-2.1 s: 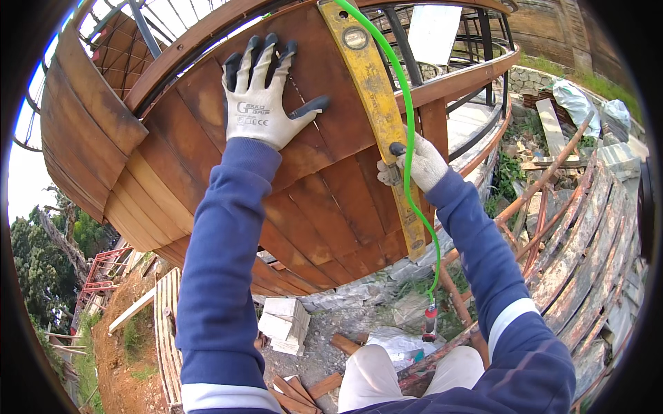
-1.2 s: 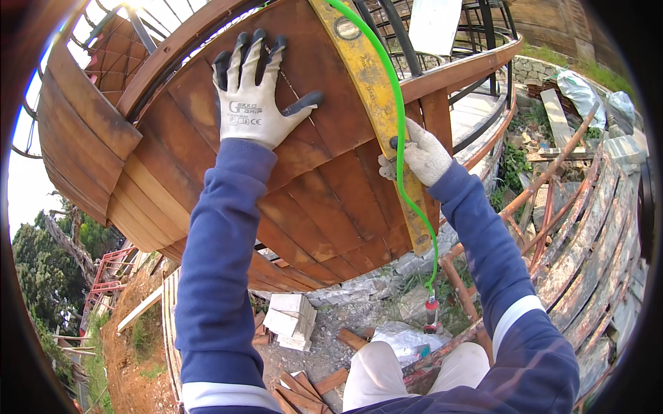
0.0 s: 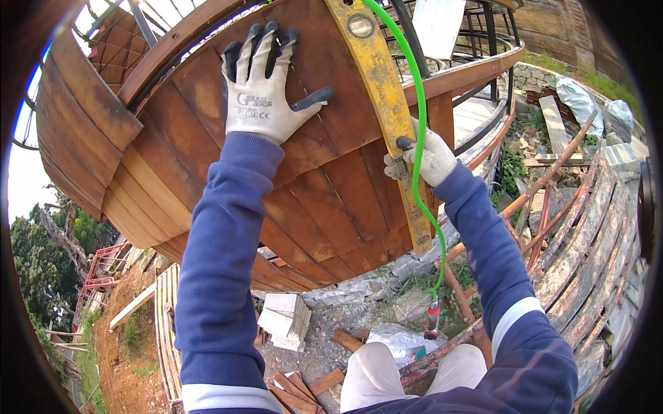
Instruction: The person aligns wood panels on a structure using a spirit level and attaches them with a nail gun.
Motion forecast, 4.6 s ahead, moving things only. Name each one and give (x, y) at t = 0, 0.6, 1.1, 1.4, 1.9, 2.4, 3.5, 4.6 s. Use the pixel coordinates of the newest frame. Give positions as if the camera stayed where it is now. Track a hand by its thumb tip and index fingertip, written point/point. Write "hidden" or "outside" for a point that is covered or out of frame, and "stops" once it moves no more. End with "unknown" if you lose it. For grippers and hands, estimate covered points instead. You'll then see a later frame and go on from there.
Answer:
yellow spirit level: (394, 114) (393, 114) (391, 115) (391, 115) (392, 115) (392, 116) (392, 115) (409, 119)

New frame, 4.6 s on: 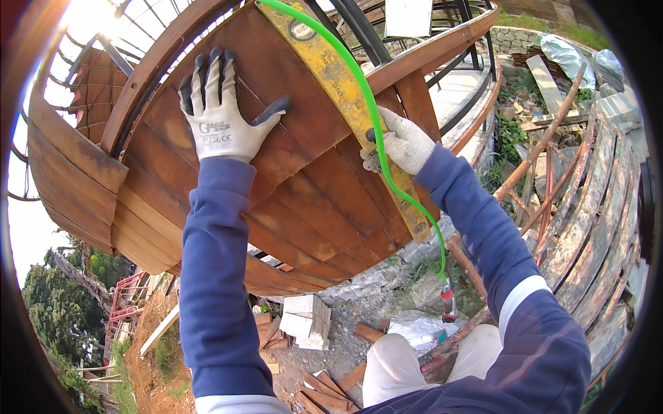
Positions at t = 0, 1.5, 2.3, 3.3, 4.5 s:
yellow spirit level: (359, 114) (571, 282) hidden (555, 304) (555, 304)
pneumatic nail gun: (448, 304) (448, 304) (469, 281) (399, 152) (401, 156)
left hand: (284, 103)/(227, 52) (288, 90)/(226, 44) (304, 92)/(251, 44) unknown
right hand: (375, 137)/(363, 111) (559, 306)/(578, 281) (462, 304)/(463, 295) (400, 207)/(399, 181) (434, 177)/(394, 145)

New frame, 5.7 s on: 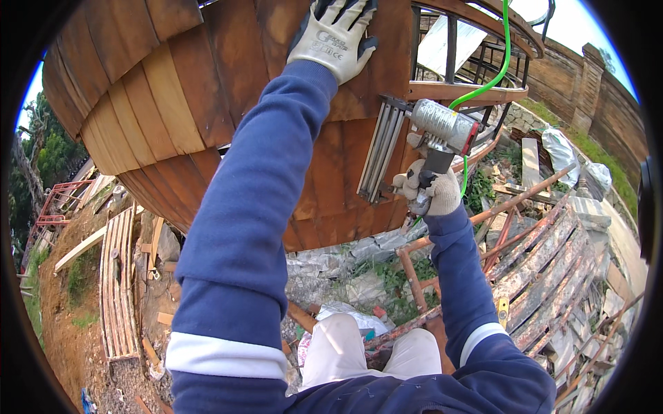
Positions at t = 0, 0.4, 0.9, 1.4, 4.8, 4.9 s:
pneumatic nail gun: (427, 145) (429, 145) (461, 29) (458, 25) (487, 341) (487, 341)
left hand: (374, 40)/outside (369, 43)/(368, 4) (372, 49)/(359, 1) (374, 48)/outside (299, 122)/(297, 103) (301, 121)/(300, 101)
right hand: (428, 186)/(416, 154) (430, 181)/(416, 139) (456, 57)/(451, 49) (452, 54)/(450, 50) (498, 348)/(499, 347) (496, 347)/(498, 347)

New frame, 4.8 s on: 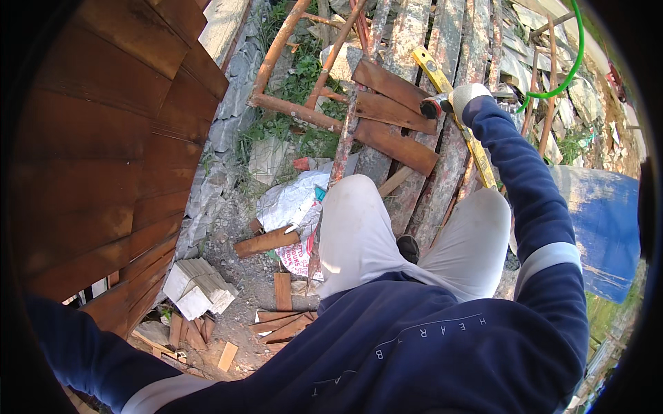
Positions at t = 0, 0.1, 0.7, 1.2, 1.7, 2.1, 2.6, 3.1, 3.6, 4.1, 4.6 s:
pneumatic nail gun: (439, 106) (440, 106) (446, 109) (454, 111) (452, 108) (452, 90) hidden hidden hidden hidden hidden
brown wood panel: (392, 86) (392, 86) (392, 86) (387, 95) (392, 88) outside hidden hidden hidden hidden hidden
right hand: (460, 107)/(460, 104) (458, 107)/(459, 105) (459, 108)/(463, 101) (467, 110)/(466, 112) (465, 106)/(465, 104) (474, 96)/(471, 90) unknown

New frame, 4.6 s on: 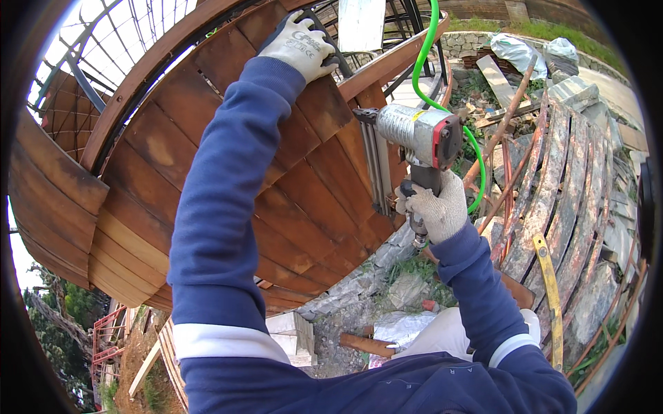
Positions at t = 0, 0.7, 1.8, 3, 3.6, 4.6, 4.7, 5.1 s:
pneumatic nail gun: (416, 148) (389, 129) (367, 144) (332, 6) (316, 16) (385, 101) (383, 115) (376, 125)
brown wood panel: (319, 91) (318, 92) (318, 91) (305, 73) stops
left hand: (332, 65)/(320, 54) (331, 61)/(321, 51) (336, 56)/(327, 43) (289, 113)/(285, 75) (285, 110)/(282, 83) (275, 100)/(269, 69) (277, 102)/(278, 71) (279, 101)/(285, 74)
right hand: (412, 193)/(410, 172) (386, 169)/(385, 147) (365, 188)/(367, 163) (337, 40)/(338, 37) (318, 41)/(321, 37) (388, 144)/(386, 125) (386, 164)/(385, 140) (380, 175)/(378, 156)

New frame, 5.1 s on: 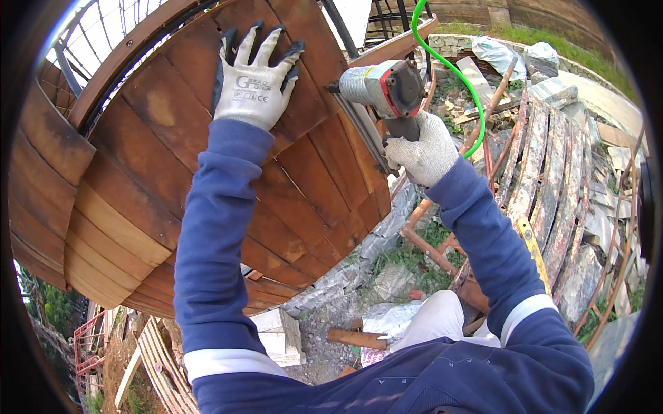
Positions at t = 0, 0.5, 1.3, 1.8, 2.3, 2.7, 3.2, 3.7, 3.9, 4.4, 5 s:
yellow spirit level: (536, 261) (536, 261) (536, 261) (536, 261) (539, 260) (539, 263) (600, 221) (406, 100) (381, 91) (367, 87) (377, 80)
pneumatic nail gun: (385, 100) (386, 109) (497, 245) (510, 238) (494, 241) (494, 241) (494, 241) hidden hidden hidden hidden
right hand: (391, 145)/(386, 129) (387, 151)/(386, 132) (508, 247)/(505, 245) (497, 265)/(501, 260) (538, 290)/(551, 271) (545, 305)/(553, 295) (591, 252)/(591, 216) (430, 160)/(424, 114) (403, 139)/(392, 97) (383, 132)/(381, 91) (397, 115)/(384, 79)

